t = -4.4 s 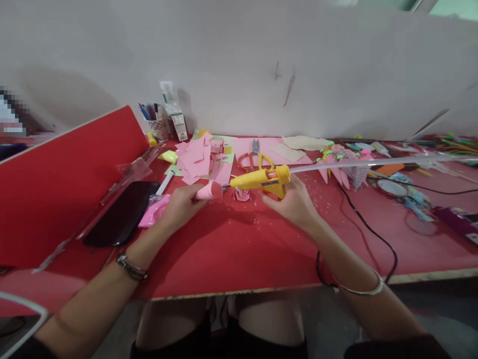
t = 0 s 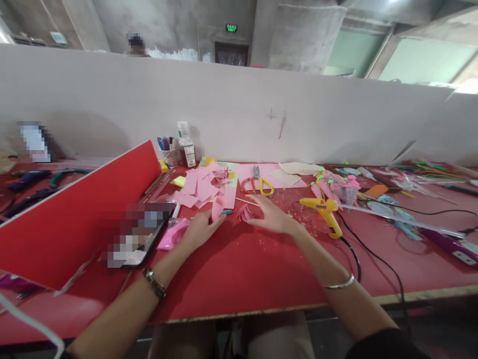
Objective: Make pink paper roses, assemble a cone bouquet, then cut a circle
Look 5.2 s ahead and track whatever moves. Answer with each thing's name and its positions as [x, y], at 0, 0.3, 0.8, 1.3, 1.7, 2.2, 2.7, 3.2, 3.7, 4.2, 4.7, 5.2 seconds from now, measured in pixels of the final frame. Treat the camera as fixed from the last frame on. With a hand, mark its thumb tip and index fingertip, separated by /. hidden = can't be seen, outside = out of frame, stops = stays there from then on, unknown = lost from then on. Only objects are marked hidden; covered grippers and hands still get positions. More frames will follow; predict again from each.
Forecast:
pink paper cone: [217, 208] [223, 212] [222, 211] [221, 212] [220, 212] [221, 213] [226, 217] [228, 218] [222, 212] stops
pink paper rose: [245, 213] [245, 215] [248, 214] [248, 214] [241, 217] [238, 221] [239, 223] [239, 222] [237, 219] [238, 220] [238, 217] [240, 217]
left hand: [225, 215]/[215, 225] [228, 219]/[217, 229] [228, 218]/[215, 229] [227, 218]/[215, 229] [227, 218]/[222, 225] [230, 219]/[227, 226] [235, 225]/[230, 234] [235, 225]/[230, 235] [232, 221]/[230, 237] [235, 224]/[233, 233] [234, 222]/[231, 226] [235, 223]/[233, 224]
right hand: [247, 221]/[242, 199] [237, 225]/[234, 203] [247, 220]/[242, 209] [247, 220]/[241, 212] [237, 219]/[239, 214] [236, 218]/[237, 215] [237, 218]/[233, 216] [233, 218]/[233, 216] [233, 227]/[230, 213] [233, 228]/[229, 216] [234, 224]/[230, 213] [236, 217]/[232, 207]

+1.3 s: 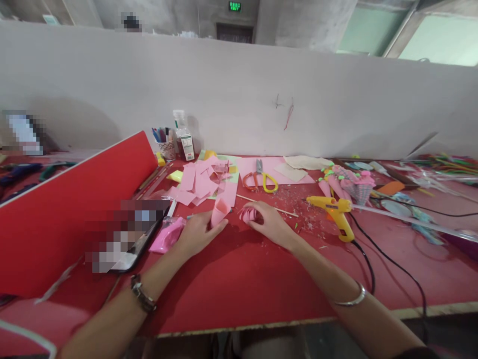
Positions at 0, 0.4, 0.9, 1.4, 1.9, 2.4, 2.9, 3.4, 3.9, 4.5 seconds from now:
pink paper cone: [219, 212] [219, 212] [220, 213] [225, 219] [227, 219] [220, 213] [224, 213] stops
pink paper rose: [249, 214] [241, 218] [238, 223] [239, 225] [239, 224] [237, 220] [238, 222] [238, 219] stops
left hand: [226, 220]/[213, 231] [226, 219]/[220, 226] [229, 221]/[226, 227] [234, 227]/[229, 237] [235, 227]/[228, 238] [232, 223]/[228, 240] [234, 226]/[232, 236] [234, 224]/[230, 228] [235, 225]/[232, 226] [234, 225]/[231, 233]
right hand: [248, 220]/[241, 212] [237, 221]/[239, 214] [236, 220]/[237, 216] [237, 219]/[233, 217] [232, 220]/[233, 217] [232, 229]/[230, 214] [232, 230]/[228, 217] [233, 226]/[230, 214] [236, 219]/[232, 206] [236, 222]/[235, 210]

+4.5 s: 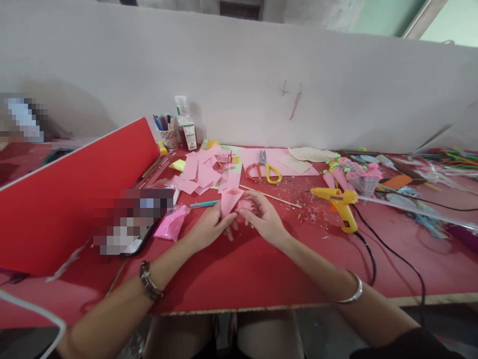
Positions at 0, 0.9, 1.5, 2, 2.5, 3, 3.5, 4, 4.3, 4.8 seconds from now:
pink paper cone: [229, 201] [236, 207] [235, 208] [233, 209] [233, 209] [234, 211] [234, 221] [230, 231] [244, 214] [242, 217]
pink paper rose: [245, 206] [255, 196] [251, 201] [248, 204] [248, 206] [248, 207] [238, 218] [231, 229] [242, 211] [236, 212]
left hand: [237, 213]/[235, 221] [230, 217]/[228, 213] [229, 218]/[229, 211] [229, 216]/[228, 213] [230, 216]/[230, 213] [231, 219]/[231, 214] [235, 221]/[233, 219] [238, 224]/[237, 223] [223, 211]/[228, 199] [234, 219]/[237, 205]
right hand: [240, 210]/[239, 198] [258, 192]/[253, 186] [248, 201]/[245, 198] [246, 205]/[243, 202] [245, 208]/[240, 205] [246, 208]/[235, 204] [231, 236]/[229, 200] [225, 235]/[221, 221] [236, 221]/[233, 210] [233, 227]/[229, 213]

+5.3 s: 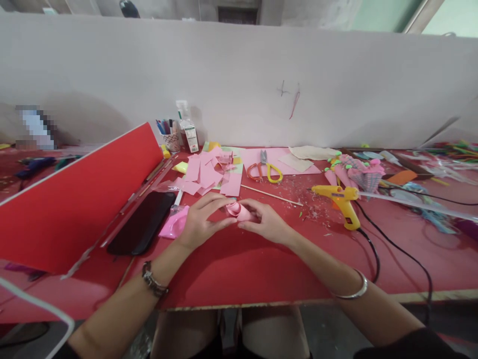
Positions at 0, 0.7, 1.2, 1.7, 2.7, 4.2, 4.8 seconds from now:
pink paper cone: [243, 213] [244, 212] [235, 221] [225, 211] [225, 220] [230, 229] [233, 222]
pink paper rose: [234, 208] [231, 203] [236, 216] [228, 208] [235, 219] [232, 228] [245, 219]
left hand: [237, 218]/[234, 203] [233, 211]/[231, 198] [246, 227]/[248, 205] [235, 211]/[234, 203] [238, 221]/[231, 222] [236, 229]/[236, 232] [245, 229]/[244, 212]
right hand: [235, 225]/[231, 208] [237, 225]/[231, 203] [234, 226]/[229, 214] [242, 217]/[239, 189] [245, 216]/[233, 214] [227, 240]/[220, 216] [234, 229]/[232, 206]

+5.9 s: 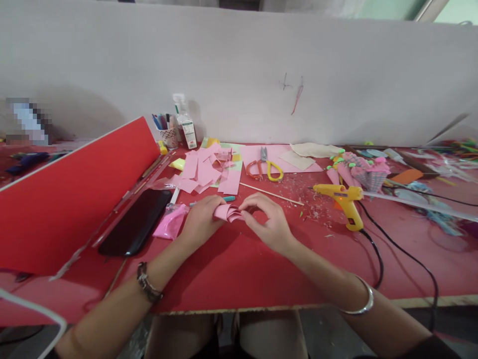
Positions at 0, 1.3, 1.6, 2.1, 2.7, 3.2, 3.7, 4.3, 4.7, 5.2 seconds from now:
pink paper cone: [222, 212] [226, 221] [226, 212] [229, 216] [235, 223] [233, 225] [241, 212] [246, 211] [248, 209] [246, 215]
pink paper rose: [234, 214] [237, 222] [238, 209] [233, 228] [237, 221] [234, 220] [235, 209] [232, 205] [238, 203] [241, 207]
right hand: [243, 213]/[241, 215] [236, 218]/[238, 222] [242, 212]/[240, 205] [223, 247]/[219, 212] [228, 236]/[229, 214] [225, 235]/[226, 217] [237, 218]/[232, 202] [238, 218]/[234, 197] [239, 215]/[237, 199] [235, 220]/[235, 202]

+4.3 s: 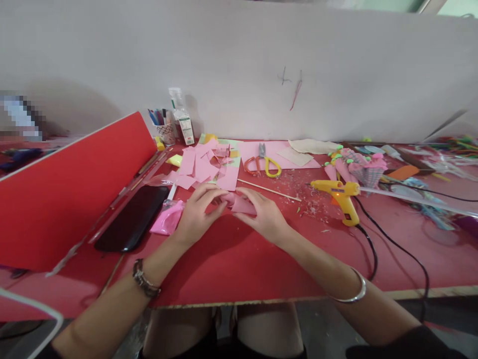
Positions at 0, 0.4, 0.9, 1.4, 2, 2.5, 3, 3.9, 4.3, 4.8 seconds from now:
pink paper cone: [243, 206] [245, 204] [244, 210] [238, 206] [231, 209] [226, 204] [223, 203] [231, 203] stops
pink paper rose: [230, 200] [236, 199] [238, 202] [235, 202] [241, 207] [238, 200] [234, 197] [232, 201] stops
left hand: [224, 200]/[229, 195] [224, 203]/[237, 198] [241, 219]/[235, 198] [231, 211]/[233, 194] [229, 214]/[236, 205] [227, 208]/[230, 204] [226, 208]/[227, 206] [228, 208]/[225, 198] [232, 209]/[230, 207] [229, 208]/[232, 205]
right hand: [235, 213]/[232, 192] [237, 211]/[234, 195] [232, 215]/[232, 198] [236, 217]/[230, 192] [229, 217]/[234, 191] [249, 200]/[252, 196] [245, 201]/[244, 204] [240, 208]/[239, 215] [238, 214]/[241, 225] [239, 211]/[240, 220]

